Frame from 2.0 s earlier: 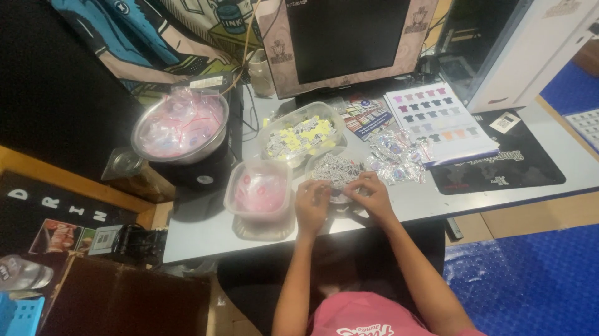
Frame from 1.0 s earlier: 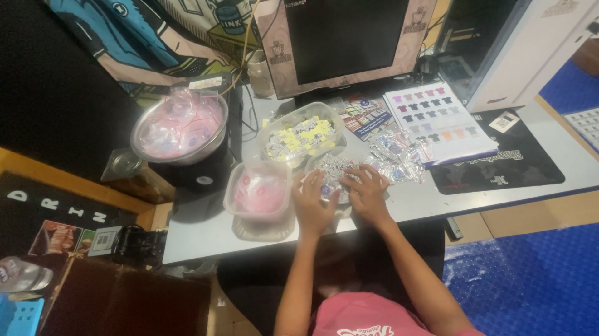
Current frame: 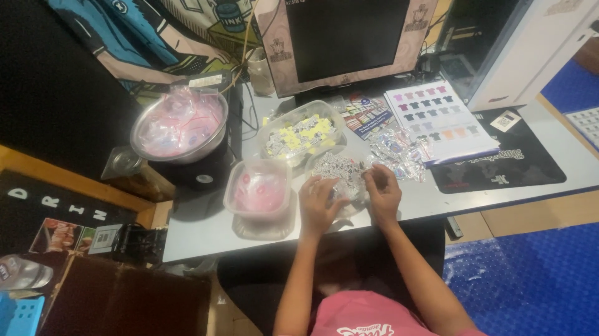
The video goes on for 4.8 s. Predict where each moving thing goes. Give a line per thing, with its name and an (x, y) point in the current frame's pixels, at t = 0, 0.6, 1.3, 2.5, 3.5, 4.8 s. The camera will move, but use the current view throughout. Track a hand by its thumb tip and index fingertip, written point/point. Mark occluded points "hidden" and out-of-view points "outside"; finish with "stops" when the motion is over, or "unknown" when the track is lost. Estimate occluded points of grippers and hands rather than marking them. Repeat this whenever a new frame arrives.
left hand: (352, 201)/(338, 179) (353, 202)/(339, 180) (352, 203)/(341, 181) (346, 204)/(339, 183) (335, 195)/(325, 182) (340, 197)/(332, 183)
right hand: (366, 175)/(372, 164) (351, 188)/(357, 182) (348, 191)/(350, 186) (346, 195)/(354, 188) (346, 197)/(347, 192) (346, 196)/(351, 187)

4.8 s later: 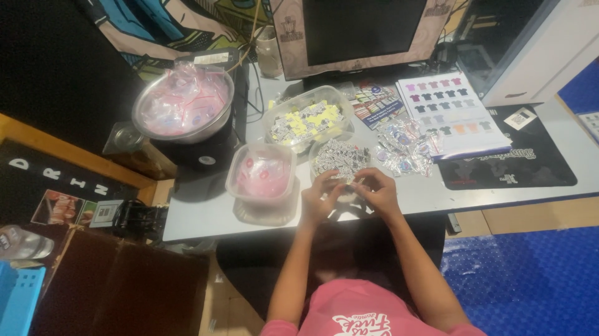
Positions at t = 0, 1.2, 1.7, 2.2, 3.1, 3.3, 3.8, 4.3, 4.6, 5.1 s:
left hand: (345, 187)/(337, 173) (345, 189)/(336, 175) (334, 181)/(336, 171) (338, 184)/(328, 171) (339, 184)/(336, 180) (340, 183)/(337, 179) (336, 182)/(336, 177) (338, 181)/(333, 177) (339, 181)/(335, 180) (334, 180)/(335, 180)
right hand: (351, 186)/(357, 177) (353, 183)/(357, 180) (351, 186)/(353, 180) (352, 184)/(353, 179) (349, 188)/(351, 180) (349, 188)/(350, 182) (354, 184)/(354, 180) (355, 178)/(358, 174) (356, 177)/(359, 175) (360, 174)/(361, 174)

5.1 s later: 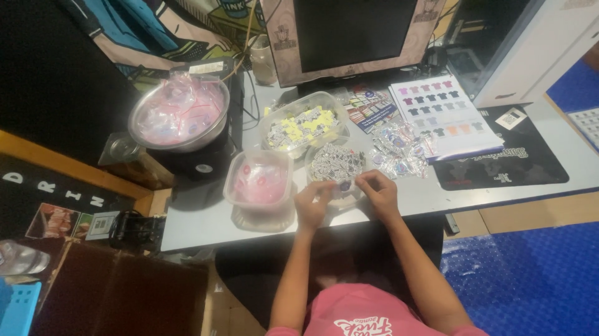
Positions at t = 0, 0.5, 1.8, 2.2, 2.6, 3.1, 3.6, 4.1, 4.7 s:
small clear zip bag with blue round sticker: (344, 186) (390, 145) hidden hidden hidden hidden hidden hidden hidden
small clear zip bag with red round sticker: hidden hidden (262, 176) (261, 174) (306, 175) (345, 184) (342, 185) (339, 180) (343, 191)
left hand: (332, 185)/(333, 185) (325, 180)/(326, 175) (276, 185)/(274, 187) (278, 172)/(254, 173) (315, 174)/(313, 174) (354, 190)/(353, 202) (343, 197)/(337, 174) (336, 180)/(324, 168) (350, 187)/(342, 187)
right hand: (358, 178)/(359, 178) (397, 136)/(402, 135) (349, 181)/(350, 178) (353, 178)/(353, 178) (351, 179)/(352, 176) (352, 185)/(351, 180) (360, 172)/(361, 175) (352, 180)/(358, 167) (346, 190)/(350, 187)

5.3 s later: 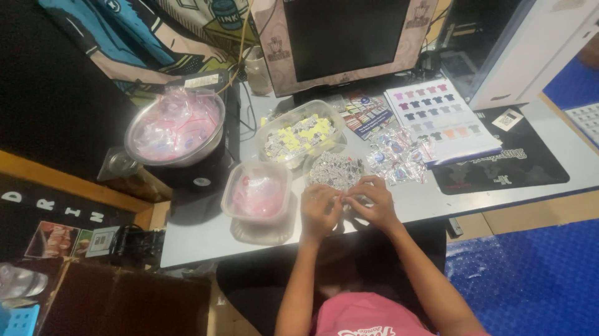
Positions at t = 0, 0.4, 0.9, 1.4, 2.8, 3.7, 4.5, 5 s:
small clear zip bag with red round sticker: (343, 201) (345, 203) (346, 201) (345, 202) (340, 188) (347, 194) (322, 189) (322, 188)
left hand: (341, 195)/(340, 196) (349, 198)/(343, 199) (347, 198)/(342, 197) (349, 197)/(344, 199) (331, 194)/(320, 177) (354, 204)/(348, 185) (332, 191)/(317, 180) (333, 189)/(315, 176)
right hand: (343, 200)/(346, 197) (343, 200)/(347, 200) (348, 194)/(352, 193) (344, 196)/(347, 198) (351, 193)/(348, 190) (351, 197)/(348, 202) (352, 184)/(345, 186) (354, 192)/(344, 188)

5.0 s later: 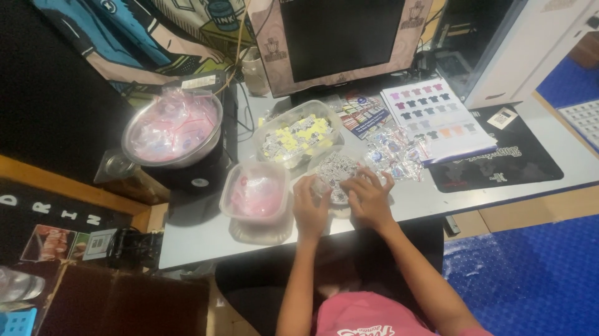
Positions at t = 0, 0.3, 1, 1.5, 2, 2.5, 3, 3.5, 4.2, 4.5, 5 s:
small clear zip bag with red round sticker: (320, 188) (322, 187) (317, 185) (319, 186) (345, 196) (344, 197) (343, 197) (343, 198) stops
left hand: (331, 188)/(313, 176) (331, 187)/(313, 174) (328, 186)/(310, 172) (331, 187)/(312, 173) (356, 205)/(340, 183) (352, 203)/(340, 188) (353, 202)/(339, 185) (353, 204)/(340, 187) (352, 206)/(342, 188) (351, 205)/(343, 187) (353, 202)/(348, 190)
right hand: (352, 192)/(342, 188) (350, 196)/(343, 195) (339, 205)/(342, 204) (343, 204)/(343, 203) (356, 189)/(360, 185) (350, 193)/(354, 192) (358, 189)/(360, 188) (354, 193)/(357, 188) (351, 197)/(350, 194) (349, 197)/(350, 191) (348, 197)/(353, 197)

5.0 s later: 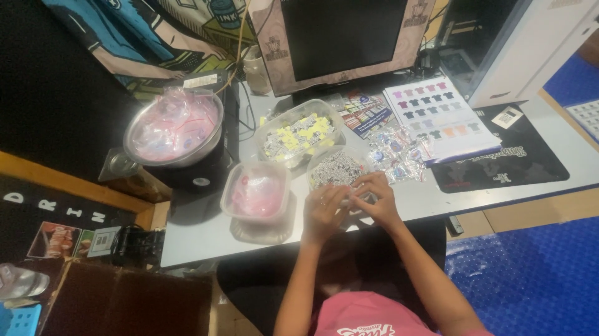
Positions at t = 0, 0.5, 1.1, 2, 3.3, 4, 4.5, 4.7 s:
small clear zip bag with red round sticker: (347, 200) (353, 200) (350, 201) (325, 191) (340, 196) (343, 198) stops
left hand: (354, 202)/(349, 190) (354, 202)/(353, 198) (358, 211)/(353, 193) (337, 192)/(320, 175) (350, 203)/(338, 187) (353, 205)/(340, 187) stops
right hand: (348, 197)/(354, 197) (351, 200)/(352, 197) (350, 199)/(350, 198) (356, 192)/(352, 187) (364, 184)/(363, 175) (350, 195)/(352, 189) stops

